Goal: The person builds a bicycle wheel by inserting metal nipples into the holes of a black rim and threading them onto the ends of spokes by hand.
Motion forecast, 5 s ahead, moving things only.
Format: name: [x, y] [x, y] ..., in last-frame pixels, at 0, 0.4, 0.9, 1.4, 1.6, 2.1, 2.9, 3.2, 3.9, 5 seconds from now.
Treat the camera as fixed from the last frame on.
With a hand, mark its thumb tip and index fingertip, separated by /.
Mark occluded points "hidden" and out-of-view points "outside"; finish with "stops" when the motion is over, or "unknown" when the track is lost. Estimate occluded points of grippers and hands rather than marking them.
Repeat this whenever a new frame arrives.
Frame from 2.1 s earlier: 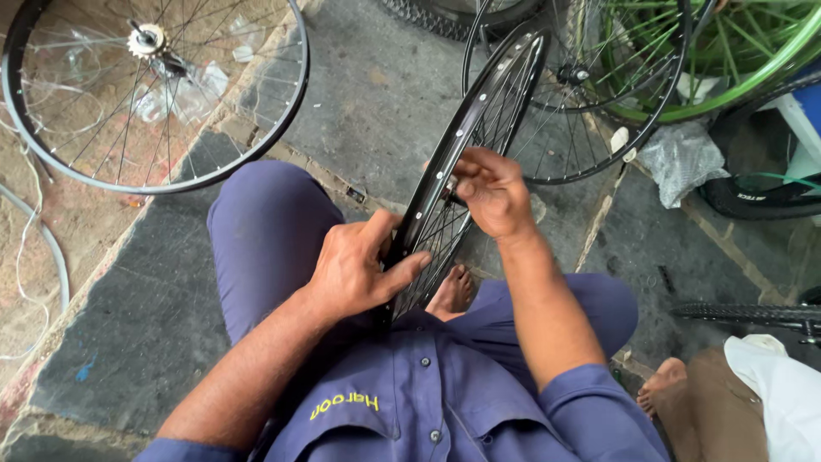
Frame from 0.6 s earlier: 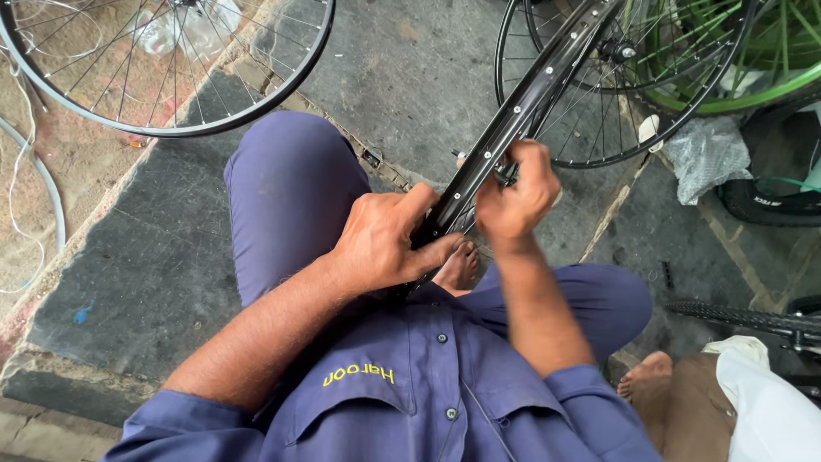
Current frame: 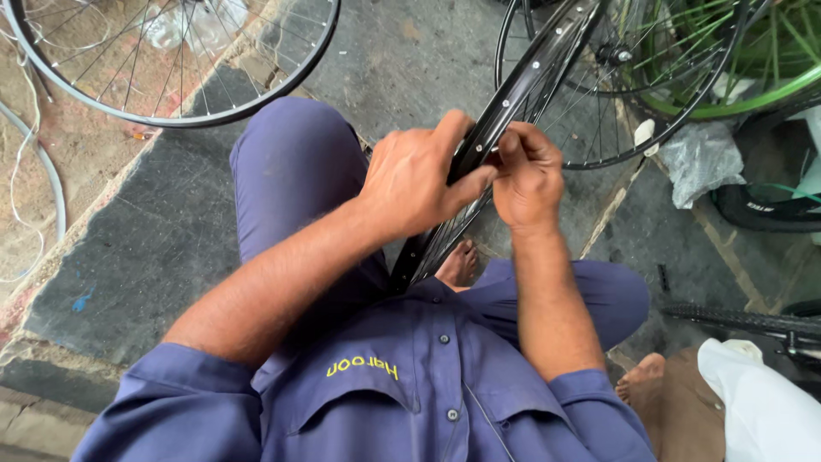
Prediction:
black spoked bicycle wheel: [494, 139] [492, 147] [497, 149] [504, 132] [502, 131] [512, 136] [484, 140] [479, 137] [470, 137] [471, 136]
small metal spoke key: [516, 139] [520, 128] [522, 125] [525, 121] [541, 109] [585, 76] hidden hidden hidden hidden
left hand: [492, 173]/[460, 132] [459, 238]/[430, 188] [460, 244]/[432, 198] [455, 245]/[429, 204] [455, 243]/[428, 203] [461, 225]/[463, 135] [449, 230]/[439, 144] [455, 236]/[436, 140] [452, 235]/[428, 153] [454, 235]/[431, 175]
right hand: [512, 139]/[503, 129] [514, 141]/[529, 118] [507, 122]/[506, 105] [513, 130]/[516, 108] [516, 133]/[507, 104] [594, 92]/[599, 75] [489, 156]/[478, 142] [464, 172]/[485, 143] [476, 153]/[464, 120] [430, 142]/[474, 140]

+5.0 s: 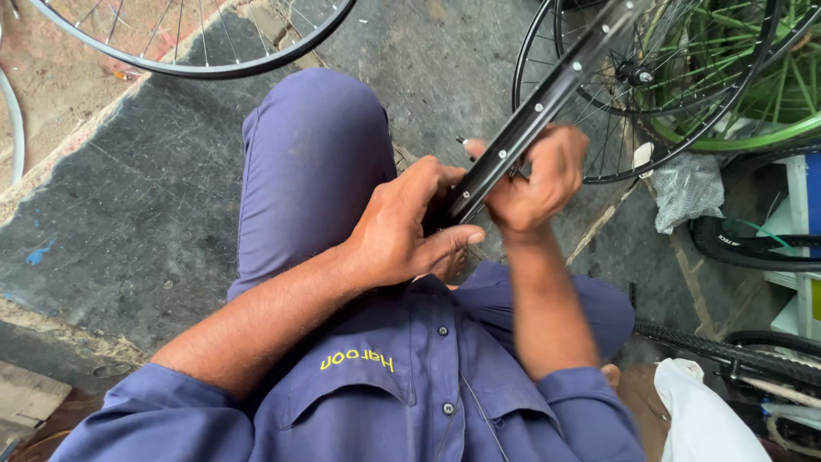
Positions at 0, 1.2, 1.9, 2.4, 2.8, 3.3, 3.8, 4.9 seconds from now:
left hand: [478, 242]/[463, 177] [477, 244]/[457, 178] [455, 248]/[461, 160] [478, 235]/[473, 136] [472, 234]/[467, 137] [472, 238]/[470, 142] stops
right hand: [465, 142]/[511, 148] [492, 186]/[494, 136] [582, 105]/[583, 90] [512, 153]/[501, 141] [486, 152]/[505, 134] [517, 158]/[502, 137] [484, 146]/[513, 159] [497, 181]/[494, 143]

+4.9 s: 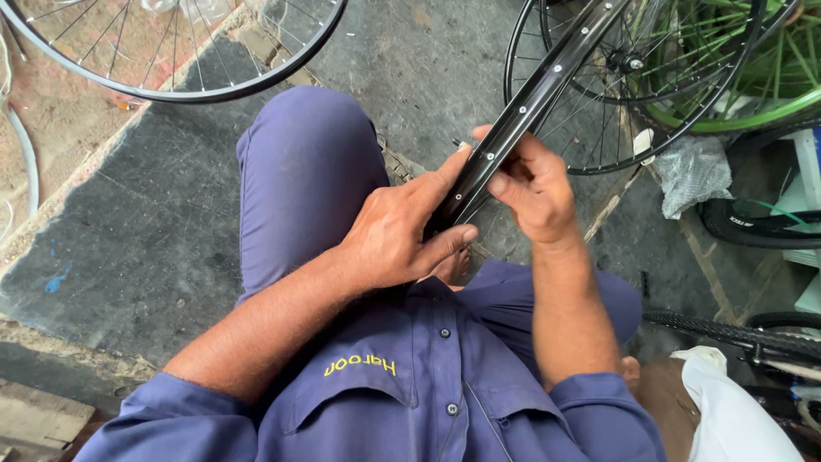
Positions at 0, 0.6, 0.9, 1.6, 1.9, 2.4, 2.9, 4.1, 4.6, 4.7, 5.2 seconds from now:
left hand: [471, 237]/[461, 141] [470, 236]/[459, 142] [467, 240]/[464, 144] [470, 240]/[466, 145] [472, 238]/[469, 143] [471, 243]/[467, 148] [470, 244]/[470, 149] [439, 260]/[434, 176] [478, 244]/[473, 134] [476, 247]/[471, 137] [482, 250]/[459, 178]
right hand: [491, 179]/[486, 141] [490, 164]/[493, 152] [480, 170]/[491, 149] [489, 186]/[488, 152] [487, 160]/[512, 161] [489, 191]/[487, 152] [481, 158]/[510, 163] [520, 154]/[517, 130] [501, 172]/[505, 149] [516, 150]/[504, 131] [479, 138]/[508, 165]

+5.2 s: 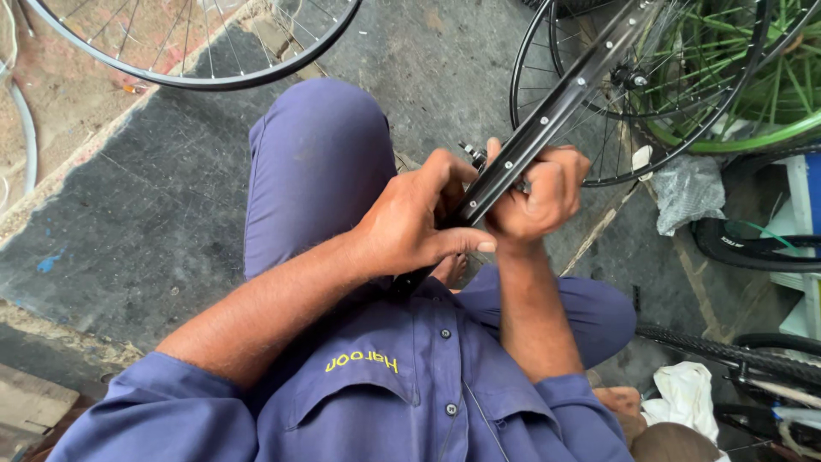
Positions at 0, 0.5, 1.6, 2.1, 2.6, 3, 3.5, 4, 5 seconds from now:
black spoked bicycle wheel: [518, 151] [518, 149] [514, 152] [516, 150] [516, 144] [503, 147] stops
left hand: [490, 251]/[469, 179] [486, 246]/[462, 191] [486, 242]/[458, 191] [486, 243]/[460, 188] [455, 255]/[460, 168] [473, 249]/[469, 157] [475, 248]/[472, 157] [467, 254]/[468, 160] [465, 260]/[471, 158]
right hand: [489, 141]/[517, 168] [503, 189]/[502, 156] [494, 157]/[513, 141] [517, 160]/[504, 135] [535, 122]/[517, 123] [528, 181]/[531, 168] [483, 189]/[476, 154] [485, 177]/[488, 162] [484, 197]/[476, 154]

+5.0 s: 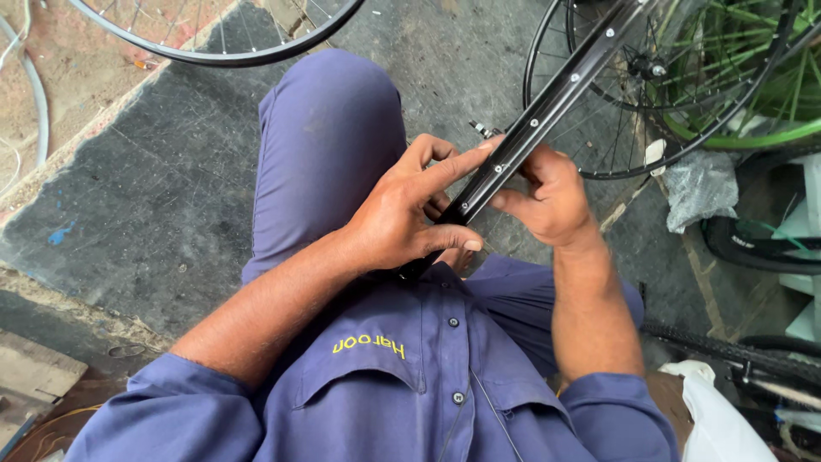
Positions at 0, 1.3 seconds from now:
black spoked bicycle wheel: [520, 144] [535, 137]
left hand: [474, 253]/[488, 148] [462, 248]/[465, 178]
right hand: [498, 189]/[491, 146] [534, 135]/[537, 117]

